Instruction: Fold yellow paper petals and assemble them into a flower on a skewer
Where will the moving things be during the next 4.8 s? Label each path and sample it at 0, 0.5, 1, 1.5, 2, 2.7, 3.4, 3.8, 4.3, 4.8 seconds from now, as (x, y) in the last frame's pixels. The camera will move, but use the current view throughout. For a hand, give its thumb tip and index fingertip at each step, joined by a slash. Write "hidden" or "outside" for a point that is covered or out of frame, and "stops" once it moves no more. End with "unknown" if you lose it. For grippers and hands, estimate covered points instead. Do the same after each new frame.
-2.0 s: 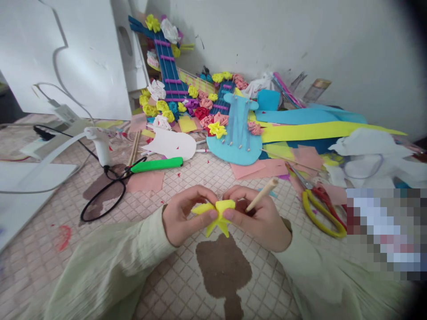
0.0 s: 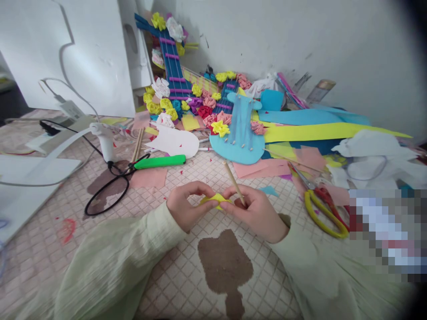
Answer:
yellow paper flower: (216, 201) (213, 200) (218, 202) (217, 203) (214, 201) (216, 207) (214, 210) (217, 211) (218, 213) (219, 210)
wooden skewer: (235, 184) (244, 175) (240, 174) (241, 176) (230, 185) (215, 195) (210, 196) (214, 201) (230, 195) (220, 201)
left hand: (218, 202)/(213, 198) (221, 207)/(218, 190) (225, 210)/(221, 199) (222, 206)/(220, 202) (217, 200)/(215, 198) (218, 199)/(218, 199) (220, 199)/(218, 203) (220, 205)/(222, 205) (221, 212)/(225, 208) (219, 205)/(222, 203)
right hand: (222, 205)/(224, 200) (224, 204)/(225, 197) (223, 203)/(224, 200) (224, 202)/(226, 203) (231, 197)/(226, 202) (231, 200)/(220, 194) (235, 205)/(219, 202) (227, 203)/(222, 199) (226, 207)/(225, 203) (228, 200)/(228, 211)

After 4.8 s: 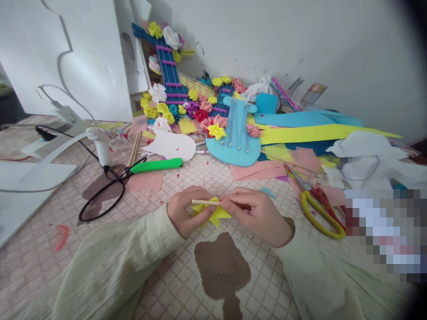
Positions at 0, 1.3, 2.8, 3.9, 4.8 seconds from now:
left hand: (214, 207)/(218, 205) (216, 209)/(218, 208) (217, 209)/(216, 207) (214, 202)/(206, 211) (214, 201)/(212, 205)
right hand: (224, 203)/(224, 214) (222, 207)/(219, 201) (224, 203)/(221, 194) (220, 210)/(219, 201) (224, 205)/(219, 205)

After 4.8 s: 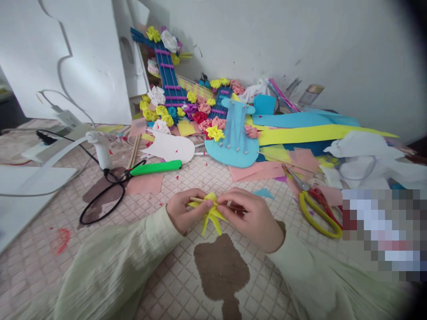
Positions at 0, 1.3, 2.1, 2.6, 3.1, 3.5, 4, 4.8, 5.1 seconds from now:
yellow paper flower: (212, 212) (210, 208) (211, 209) (214, 204) stops
white hot glue gun: (100, 148) (93, 146) (128, 190) (175, 251) (181, 246) (184, 248) (186, 247) (183, 246) (178, 241)
left hand: (213, 203)/(211, 206) (104, 145)/(99, 142) unknown

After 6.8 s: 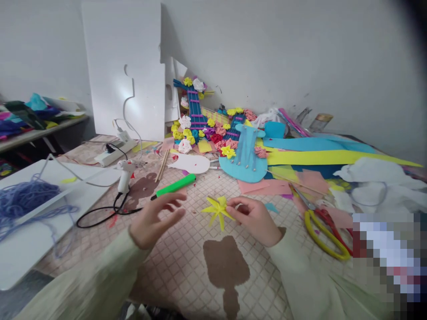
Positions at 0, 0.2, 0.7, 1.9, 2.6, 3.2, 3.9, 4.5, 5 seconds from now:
yellow paper flower: (218, 210) (221, 208) (219, 209) (218, 207) (216, 203) (211, 200) (209, 197) stops
left hand: (184, 211)/(186, 201) (227, 218)/(223, 206) (226, 216)/(224, 212) (223, 214)/(223, 208) (218, 207)/(220, 204) (211, 201)/(214, 198) (210, 198)/(213, 197) stops
right hand: (229, 209)/(227, 209) (229, 208)/(228, 207) (228, 210)/(227, 209) (228, 210)/(227, 209) (231, 208)/(229, 203) (234, 206)/(233, 202) (235, 206)/(234, 203) (237, 207)/(233, 203) (238, 208)/(231, 205)

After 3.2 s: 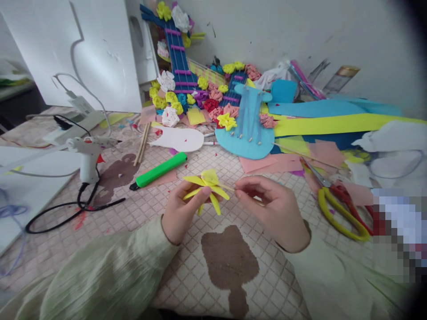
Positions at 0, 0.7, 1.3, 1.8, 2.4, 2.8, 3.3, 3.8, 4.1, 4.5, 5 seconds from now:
yellow paper flower: (207, 188) (205, 184) (203, 184) (204, 184) (204, 185) (204, 185) (205, 187) (192, 176) (198, 177) (223, 201) (222, 205)
wooden skewer: (228, 188) (229, 186) (231, 188) (230, 189) (229, 189) (230, 190) (230, 191) (230, 184) (244, 172) (245, 184) (238, 188)
left hand: (208, 189)/(211, 185) (206, 186)/(210, 184) (203, 185)/(208, 181) (201, 185)/(207, 184) (200, 187)/(206, 183) (200, 188)/(206, 184) (202, 189)/(207, 184) (188, 174)/(196, 173) (196, 181)/(202, 177) (224, 214)/(226, 199) (226, 206)/(226, 202)
right hand: (240, 193)/(237, 189) (240, 193)/(240, 189) (244, 195)/(239, 192) (245, 197)/(238, 196) (244, 194)/(237, 195) (243, 196)/(238, 195) (241, 198)/(235, 196) (245, 190)/(240, 189) (249, 181)/(245, 177) (235, 196)/(240, 204) (231, 199)/(233, 208)

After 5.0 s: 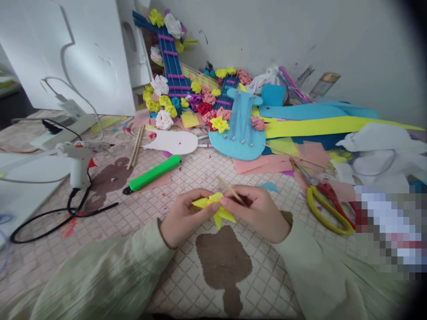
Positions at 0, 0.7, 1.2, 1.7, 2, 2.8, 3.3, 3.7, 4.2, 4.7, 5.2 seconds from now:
wooden skewer: (230, 189) (231, 192) (236, 183) (229, 192) (228, 189) (215, 196) (212, 197) (215, 198) (212, 198) (218, 202) (221, 200)
left hand: (219, 206)/(219, 203) (203, 192)/(211, 191) (196, 188)/(195, 209) (219, 206)/(216, 203) (216, 202)/(213, 199) (212, 196)/(218, 194) (216, 199)/(217, 200) (216, 200)/(218, 199) (216, 202)/(217, 199) (215, 209)/(220, 199) (218, 212)/(220, 205)
right hand: (223, 200)/(226, 208) (224, 199)/(228, 209) (227, 193)/(233, 202) (223, 201)/(228, 209) (224, 195)/(230, 207) (232, 197)/(215, 196) (226, 200)/(215, 198) (225, 200)/(217, 195) (227, 202)/(215, 202) (223, 203)/(221, 205) (225, 201)/(224, 203)

